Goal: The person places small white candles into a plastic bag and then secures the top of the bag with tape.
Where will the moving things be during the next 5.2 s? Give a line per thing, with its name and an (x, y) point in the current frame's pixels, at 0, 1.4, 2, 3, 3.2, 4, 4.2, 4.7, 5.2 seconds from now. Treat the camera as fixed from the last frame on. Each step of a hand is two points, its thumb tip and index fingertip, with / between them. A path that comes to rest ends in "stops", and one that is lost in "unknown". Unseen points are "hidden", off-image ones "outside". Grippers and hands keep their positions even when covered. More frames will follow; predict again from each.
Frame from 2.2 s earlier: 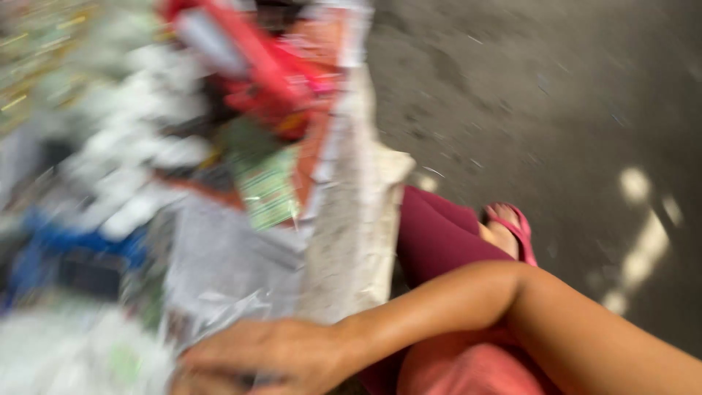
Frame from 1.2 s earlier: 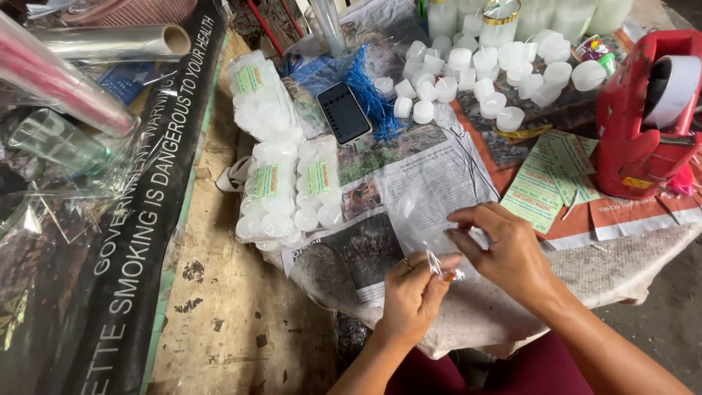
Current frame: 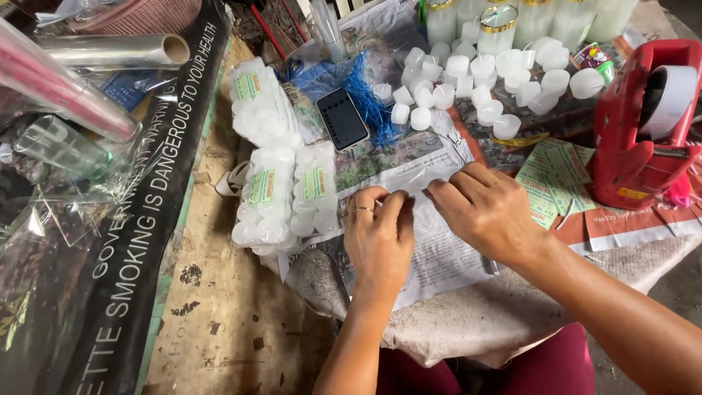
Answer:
clear plastic bag: (417, 192) (421, 177) (416, 175) (410, 186) (412, 192) (428, 195) (431, 191) stops
left hand: (403, 199)/(404, 198) (398, 166)/(390, 168) (392, 172)/(395, 171) (387, 179)/(382, 199) (375, 186)/(375, 201) (421, 200)/(422, 201) (443, 211)/(444, 207) (453, 216)/(455, 210) (450, 218)/(452, 210)
right hand: (439, 186)/(439, 190) (423, 197)/(415, 181) (431, 199)/(420, 172) (418, 203)/(416, 203) (415, 215)/(416, 216) (441, 190)/(441, 172) (441, 185)/(446, 171) (435, 175)/(446, 170) (437, 177)/(446, 174)

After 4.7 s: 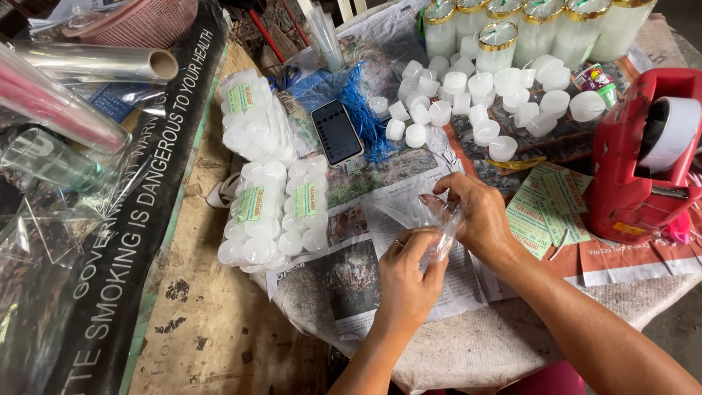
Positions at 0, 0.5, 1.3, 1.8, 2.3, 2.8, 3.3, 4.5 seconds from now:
clear plastic bag: (422, 217) (424, 219) (425, 220) (425, 221) (425, 221) (440, 216) (437, 218) (440, 210)
left hand: (440, 247)/(442, 242) (438, 249)/(439, 242) (442, 246)/(440, 241) (443, 247)/(439, 243) (439, 254)/(441, 242) (461, 266)/(442, 258) (458, 265)/(437, 257) (441, 226)/(437, 219)
right hand: (426, 199)/(437, 194) (427, 201)/(437, 198) (431, 203)/(439, 200) (431, 203)/(438, 200) (427, 201)/(442, 203) (450, 181)/(450, 176) (449, 180)/(448, 177) (436, 196)/(452, 182)

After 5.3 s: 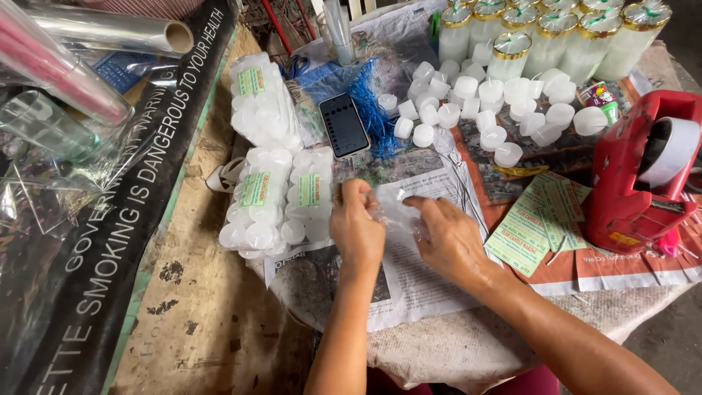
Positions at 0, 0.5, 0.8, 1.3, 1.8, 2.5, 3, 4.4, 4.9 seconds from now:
clear plastic bag: (397, 213) (453, 209) (435, 213) (440, 235) (442, 213) (439, 221) (436, 221) (431, 213) (439, 218)
small white candle: (494, 138) (494, 138) (494, 138) (494, 138) (494, 138) (494, 138) (490, 136) (442, 219) (444, 215)
left hand: (372, 198)/(365, 192) (439, 238)/(460, 228) (411, 212)/(421, 219) (414, 233)/(422, 234) (410, 220)/(427, 219) (409, 230)/(422, 217) (411, 228)/(419, 215) (419, 233)/(426, 221) (422, 230)/(426, 230)
right hand: (421, 233)/(409, 202) (475, 210)/(458, 170) (463, 217)/(446, 188) (458, 238)/(463, 211) (470, 226)/(448, 227) (498, 187)/(476, 181) (485, 143)/(499, 123) (428, 238)/(438, 187) (435, 235)/(447, 194)

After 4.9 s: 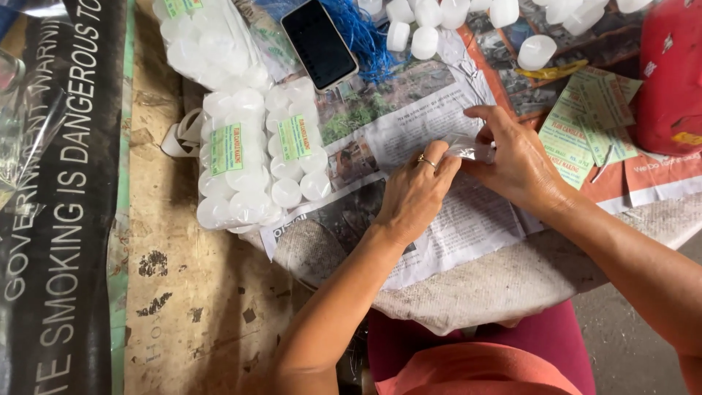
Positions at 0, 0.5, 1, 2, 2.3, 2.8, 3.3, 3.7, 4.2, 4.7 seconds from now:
clear plastic bag: (463, 147) (465, 162) (464, 163) (455, 155) (443, 159) (440, 154) (432, 147) (456, 145) (452, 145) (443, 149)
small white candle: (466, 143) (465, 155) (468, 144) (442, 134) stops
small white candle: hidden hidden hidden (540, 52) (444, 180) (440, 152) (423, 140) (415, 135) stops
small white candle: (424, 43) (424, 43) (424, 43) (424, 43) (424, 43) (424, 43) (424, 43) (424, 43) (427, 39) (445, 166)
left hand: (444, 164)/(449, 165) (450, 166)/(456, 155) (446, 167)/(450, 176) (431, 168)/(422, 161) (432, 167)/(425, 160) (422, 169)/(426, 160) (418, 176)/(427, 166) (418, 171)/(427, 161) (433, 170)/(426, 155) (428, 153)/(426, 155)
right hand: (459, 168)/(469, 115) (470, 180)/(466, 119) (476, 177)/(467, 121) (542, 68)/(547, 65) (448, 194)/(456, 177) (435, 168)/(447, 121) (445, 164)/(423, 113) (468, 111)/(461, 75) (425, 46)/(447, 55) (449, 179)/(452, 163)

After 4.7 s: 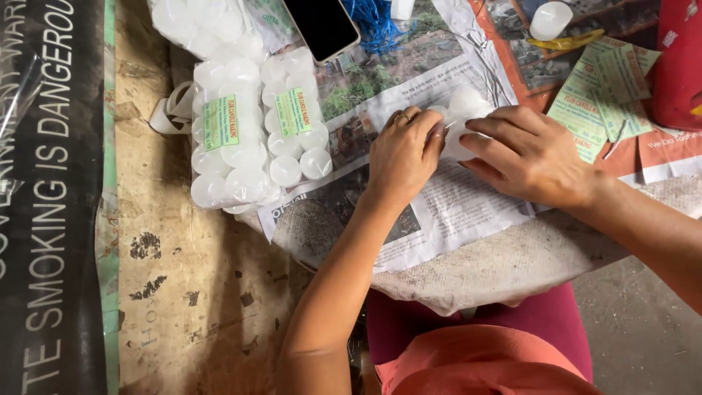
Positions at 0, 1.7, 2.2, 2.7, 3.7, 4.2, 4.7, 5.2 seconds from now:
clear plastic bag: (455, 123) (473, 122) (455, 115) (451, 119) (462, 106) (463, 102) (471, 111) (466, 109)
small white candle: (458, 140) hidden hidden hidden hidden (477, 98) stops
small white candle: hidden hidden (478, 141) (455, 138) hidden hidden hidden hidden
small white candle: hidden hidden hidden hidden hidden outside outside (481, 134)
left hand: (439, 128)/(436, 130) (461, 148)/(447, 110) (441, 132)/(436, 130) (431, 125)/(437, 125) (443, 148)/(433, 128) (458, 144)/(440, 122) (453, 129)/(445, 113) (459, 117)/(455, 121)

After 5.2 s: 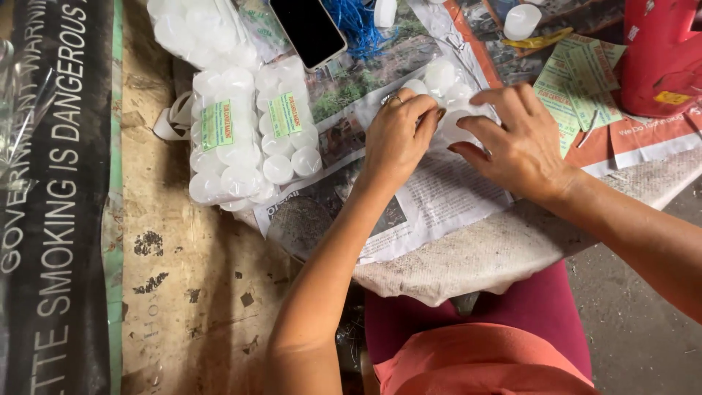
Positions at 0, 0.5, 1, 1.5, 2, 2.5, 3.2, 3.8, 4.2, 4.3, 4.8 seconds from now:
clear plastic bag: (444, 104) (447, 108) (449, 101) (451, 102) (441, 106) (433, 110) (427, 124) (435, 127) (441, 120) (442, 114) (446, 117)
small white candle: hidden hidden hidden hidden (511, 13) (439, 140) (431, 134) stops
left hand: (438, 112)/(436, 116) (439, 147)/(437, 119) (448, 144)/(442, 109) (429, 105)/(420, 82) (425, 118)/(414, 104) (420, 129)/(415, 131) (408, 156)/(411, 154) (414, 136)/(400, 137) (406, 130)/(407, 134) (409, 131)/(406, 134) (400, 127)/(398, 126)
right hand: (455, 141)/(462, 121) (469, 149)/(472, 90) (475, 159)/(470, 94) unknown

